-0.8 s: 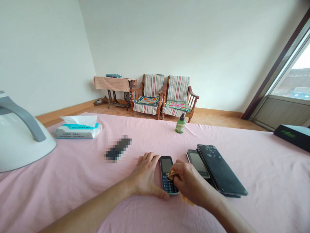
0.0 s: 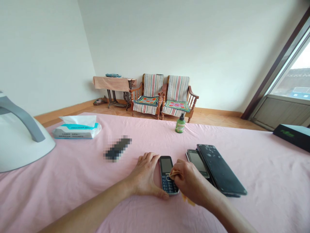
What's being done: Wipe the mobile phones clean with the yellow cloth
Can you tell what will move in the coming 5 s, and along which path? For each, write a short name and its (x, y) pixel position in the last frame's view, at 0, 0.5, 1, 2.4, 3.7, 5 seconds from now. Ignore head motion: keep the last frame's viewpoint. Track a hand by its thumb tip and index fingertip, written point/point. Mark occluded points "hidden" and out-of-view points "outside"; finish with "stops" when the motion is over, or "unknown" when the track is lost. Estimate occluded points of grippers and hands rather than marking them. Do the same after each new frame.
yellow cloth: (176, 175) (177, 180) (175, 180) (174, 183) (178, 185) (176, 185)
right hand: (180, 177)/(177, 183) (182, 182)/(180, 191) (185, 181)/(183, 194) (182, 182)/(180, 193) (187, 188)/(188, 197) (181, 188)/(183, 197)

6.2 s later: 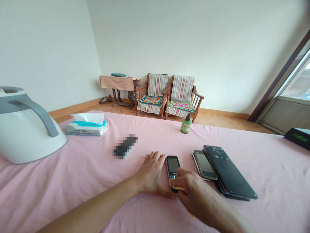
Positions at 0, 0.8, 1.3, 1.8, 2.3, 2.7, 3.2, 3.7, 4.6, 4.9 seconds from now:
yellow cloth: (175, 186) (173, 186) (183, 184) (183, 182) (180, 186) (178, 186) (179, 186) (185, 187) (177, 186) (174, 186)
right hand: (182, 190)/(181, 199) (180, 192)/(173, 197) (190, 189)/(180, 190) (190, 187)/(182, 188) (186, 192)/(176, 192) (184, 192)/(177, 195) (186, 190)/(177, 191) (190, 191)/(182, 193) (183, 190)/(176, 192) (181, 190)/(173, 192)

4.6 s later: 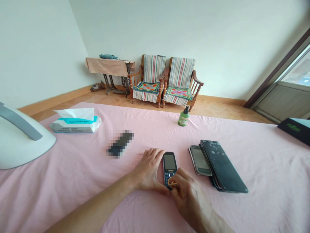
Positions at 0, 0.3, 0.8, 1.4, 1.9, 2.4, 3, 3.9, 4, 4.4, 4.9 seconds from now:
yellow cloth: (173, 184) (170, 185) (174, 184) (175, 183) (180, 183) (182, 188) (189, 187) (182, 188) (178, 187) (177, 187) (181, 188)
right hand: (179, 188)/(172, 191) (177, 188)/(169, 191) (177, 188)/(169, 191) (181, 188)/(172, 190) (186, 187)/(175, 187) (189, 192)/(179, 196) (189, 180)/(180, 181) (189, 194)/(176, 193) (186, 194)/(174, 193) stops

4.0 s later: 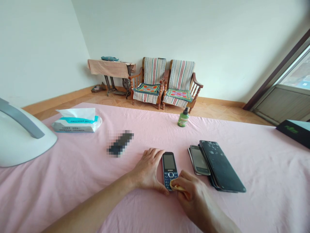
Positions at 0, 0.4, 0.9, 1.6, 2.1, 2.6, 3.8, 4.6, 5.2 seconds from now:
yellow cloth: (177, 186) (176, 186) (180, 187) (174, 185) (176, 186) (187, 186) (180, 188) (175, 189) (180, 193)
right hand: (184, 193)/(173, 192) (183, 191)/(174, 193) (185, 191)/(174, 193) (180, 191)/(170, 192) (181, 190)/(170, 192) (190, 187)/(180, 189) (188, 194)/(176, 194) (183, 195)/(171, 197) (186, 195)/(174, 198)

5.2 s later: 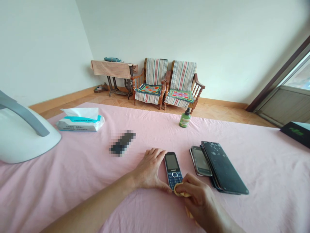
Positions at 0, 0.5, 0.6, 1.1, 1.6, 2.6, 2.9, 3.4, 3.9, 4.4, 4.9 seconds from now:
yellow cloth: (182, 193) (193, 190) (187, 190) (181, 189) (181, 185) (183, 181) (187, 181) (185, 182) (183, 191) (185, 183) (188, 183)
right hand: (187, 196)/(175, 198) (196, 191)/(185, 189) (193, 192)/(180, 190) (188, 191)/(176, 193) (187, 187)/(180, 192) (189, 186)/(178, 185) (190, 186)/(180, 184) (187, 185)/(176, 183) (185, 188)/(175, 188) (187, 187)/(177, 185) (189, 184)/(179, 178)

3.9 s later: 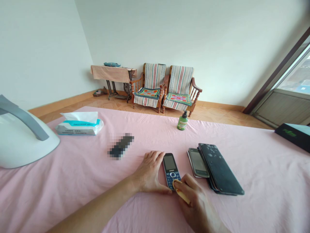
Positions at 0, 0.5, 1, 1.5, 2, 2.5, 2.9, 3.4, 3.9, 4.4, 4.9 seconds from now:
blue keypad mobile phone: (172, 172) (172, 172) (172, 172) (172, 172) (172, 172) (172, 172) (171, 169) (167, 167) (164, 158) (166, 153) (168, 164)
yellow cloth: (181, 192) (182, 184) (185, 185) (187, 188) (185, 187) (177, 183) (183, 184) (187, 186) (181, 154) (162, 165) (172, 158)
left hand: (172, 193)/(168, 154) (171, 194)/(167, 152) (171, 192)/(167, 149) (171, 191)/(168, 148) (171, 192)/(167, 148) (172, 189)/(167, 148) (171, 194)/(170, 159) (169, 182)/(173, 166) (161, 167)/(163, 168) (161, 165)/(165, 155) (162, 170)/(165, 165)
right hand: (182, 190)/(173, 190) (185, 188)/(175, 187) (186, 186)/(176, 180) (187, 189)/(178, 186) (185, 188)/(178, 190) (181, 185)/(171, 186) (184, 186)/(176, 187) (178, 171)/(175, 175) (178, 149)/(173, 147) (165, 168)/(155, 169) (176, 161)/(167, 158)

